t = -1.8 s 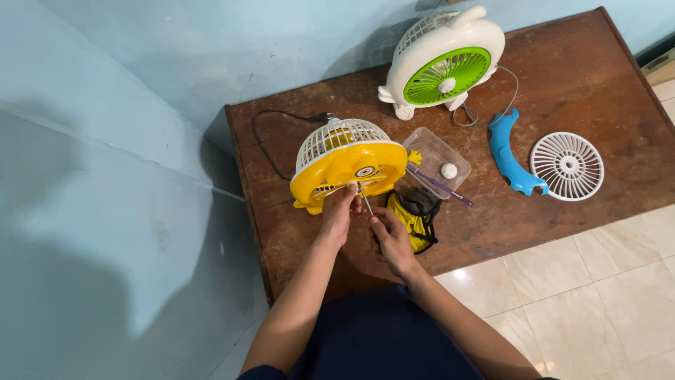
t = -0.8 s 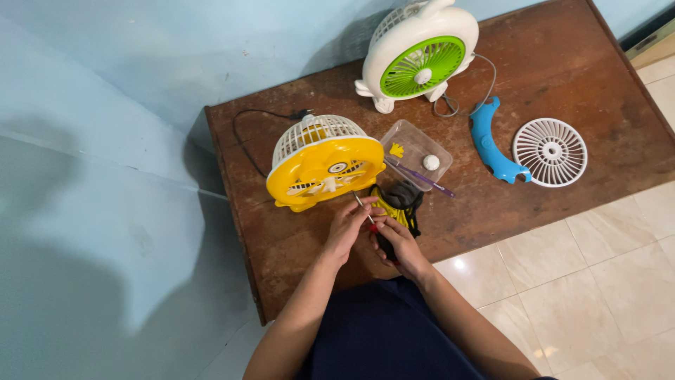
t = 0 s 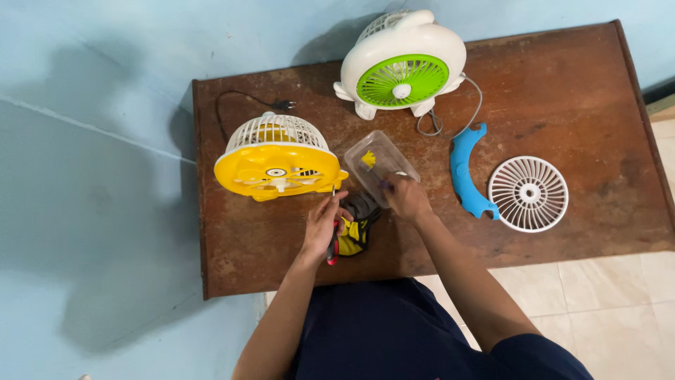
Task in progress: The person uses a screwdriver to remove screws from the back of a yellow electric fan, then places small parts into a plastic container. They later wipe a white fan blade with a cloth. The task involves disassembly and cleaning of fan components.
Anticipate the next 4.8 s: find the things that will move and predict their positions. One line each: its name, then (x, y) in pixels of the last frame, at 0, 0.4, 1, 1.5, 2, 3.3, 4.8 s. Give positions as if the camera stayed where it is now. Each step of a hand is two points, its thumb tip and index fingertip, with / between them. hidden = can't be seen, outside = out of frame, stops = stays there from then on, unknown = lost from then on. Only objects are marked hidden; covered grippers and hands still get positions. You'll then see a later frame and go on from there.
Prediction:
red and black screwdriver: (333, 229) (343, 227) (342, 222) (339, 222) (342, 224) (239, 254) (199, 248)
thin purple brush: (384, 182) (389, 170) stops
small metal screw: hidden hidden hidden hidden (374, 180) (267, 237) (258, 240)
left hand: (335, 199)/(346, 194) (342, 201)/(350, 192) (339, 200)/(345, 186) (342, 200)/(342, 192) (345, 204)/(346, 195) (258, 249)/(260, 237) (231, 250)/(238, 242)
right hand: (385, 190)/(385, 177) (395, 180)/(395, 169) (374, 181)/(368, 172) (363, 175)/(361, 171) (377, 185)/(376, 182) (276, 238)/(271, 231) (262, 243)/(260, 228)

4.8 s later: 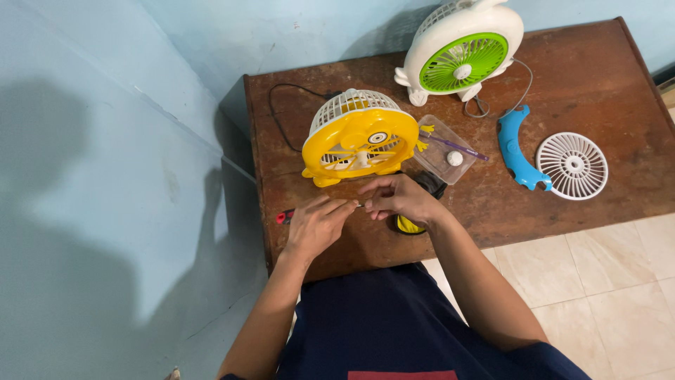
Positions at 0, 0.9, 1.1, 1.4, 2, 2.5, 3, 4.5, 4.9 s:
red and black screwdriver: (314, 212) (355, 212) (358, 210) (363, 197) (362, 197) (366, 205) (365, 205) (363, 199) (366, 197)
small metal screw: (362, 205) (353, 170) (353, 169) (357, 157) (355, 159) hidden hidden hidden hidden
left hand: (345, 212)/(353, 202) (357, 188)/(357, 186) (356, 181)/(359, 180) (359, 179)/(364, 171) (358, 178)/(363, 171) (341, 166)/(351, 165) (347, 167)/(353, 167) (356, 158)/(360, 162) (356, 162)/(360, 163)
right hand: (369, 206)/(360, 195) (357, 230)/(362, 215) (358, 226)/(362, 217) (364, 212)/(365, 206) (364, 211)/(363, 207) (372, 219)/(373, 218) (371, 221)/(372, 221) (366, 203)/(360, 203) (372, 199)/(363, 204)

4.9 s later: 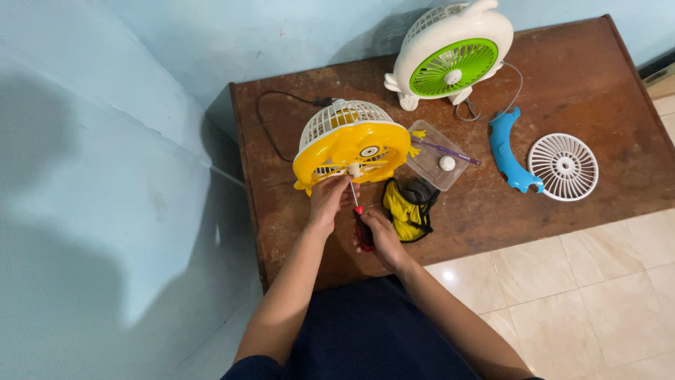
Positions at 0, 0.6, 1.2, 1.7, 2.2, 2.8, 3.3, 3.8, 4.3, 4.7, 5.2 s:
red and black screwdriver: (359, 212) (358, 210) (360, 211) (359, 216) (364, 214) (363, 210) (361, 209) (366, 206) (376, 209) (383, 203) (385, 202)
left hand: (348, 177)/(352, 177) (352, 191)/(356, 188) (357, 199)/(358, 193) (360, 207)/(360, 198) (358, 207)/(362, 199) (357, 209)/(362, 204) (361, 209)/(354, 202) (322, 179)/(298, 150) (320, 186)/(307, 155) (325, 188)/(313, 162) (333, 182)/(316, 165)
right hand: (365, 214)/(356, 219) (364, 213)/(359, 216) (363, 221)/(362, 222) (371, 215)/(353, 222) (376, 218)/(363, 225) (376, 223)/(364, 235) (373, 226)/(365, 232) (372, 225)/(375, 218) (391, 218)/(380, 211) (387, 210)/(399, 204) (393, 206)/(389, 201)

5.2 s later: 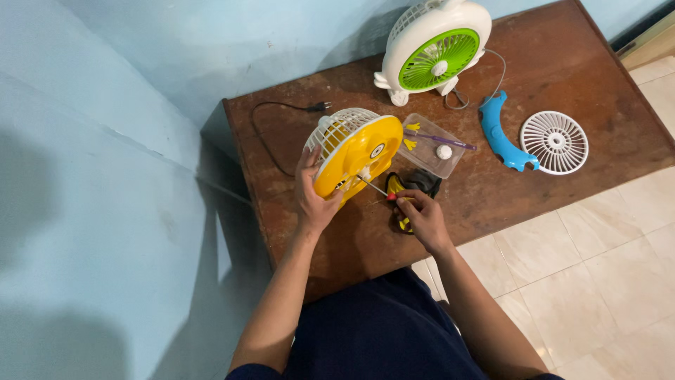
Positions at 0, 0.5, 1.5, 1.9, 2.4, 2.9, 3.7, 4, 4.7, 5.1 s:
left hand: (339, 183)/(322, 168) (340, 182)/(321, 167) (344, 184)/(324, 167) (343, 180)/(322, 166) (345, 182)/(324, 167) (344, 181)/(329, 154) (344, 179)/(328, 155) (342, 175)/(326, 160) (354, 177)/(330, 163) (357, 173)/(330, 147)
right hand: (400, 200)/(395, 196) (392, 208)/(400, 200) (386, 211)/(395, 206) (386, 209)/(391, 204) (395, 200)/(385, 213) (389, 208)/(395, 201) (387, 213)/(392, 207) (386, 210)/(391, 202) (393, 195)/(386, 210) (386, 216)/(390, 203)

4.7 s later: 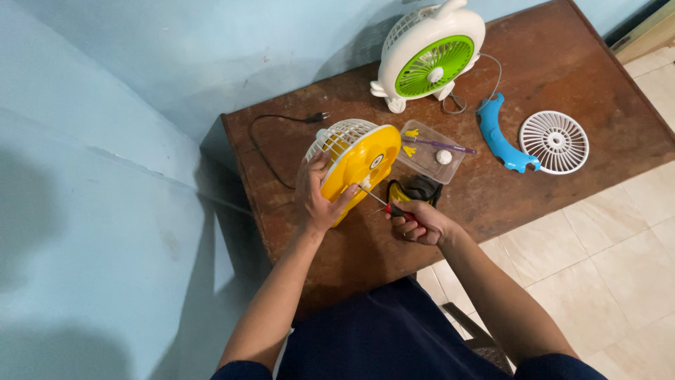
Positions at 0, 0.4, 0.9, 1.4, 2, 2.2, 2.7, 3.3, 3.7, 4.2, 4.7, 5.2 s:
left hand: (356, 184)/(331, 171) (358, 180)/(331, 155) (359, 178)/(335, 162) (360, 177)/(333, 164) (373, 165)/(364, 129) (371, 166)/(360, 132) (373, 166)/(361, 135) (334, 197)/(316, 167) (334, 201)/(318, 169) (334, 201)/(317, 172) stops
right hand: (396, 200)/(389, 215) (389, 221)/(393, 209) (388, 209)/(384, 209) (389, 200)/(387, 220) (393, 222)/(389, 204) (393, 221)/(388, 207) (398, 208)/(389, 209) (387, 218)/(388, 201) (391, 212)/(382, 214) (384, 224)/(392, 206) (378, 218)/(372, 210) (377, 227)/(382, 208)

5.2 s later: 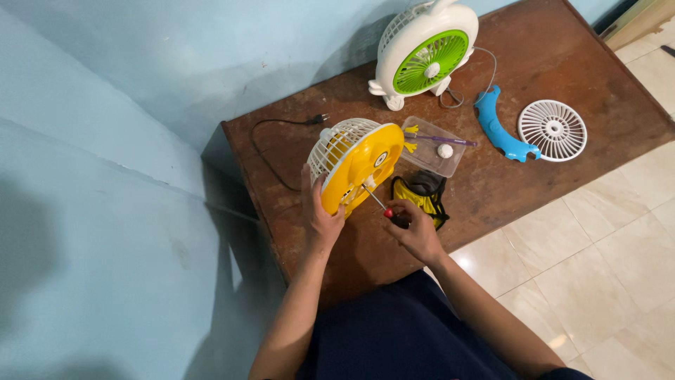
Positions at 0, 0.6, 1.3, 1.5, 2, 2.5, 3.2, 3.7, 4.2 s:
left hand: (340, 199)/(322, 176) (338, 205)/(318, 182) (340, 206)/(320, 182) (336, 206)/(302, 181) (334, 203)/(300, 174) (332, 197)/(314, 167) (334, 201)/(314, 172) (330, 200)/(305, 171) (333, 201)/(312, 174)
right hand: (387, 224)/(389, 206) (388, 213)/(385, 200) (396, 214)/(392, 209) (393, 220)/(393, 204) (383, 224)/(383, 209) (382, 225)/(374, 207) (386, 213)/(375, 204) (384, 224)/(382, 208) (380, 222)/(376, 201)

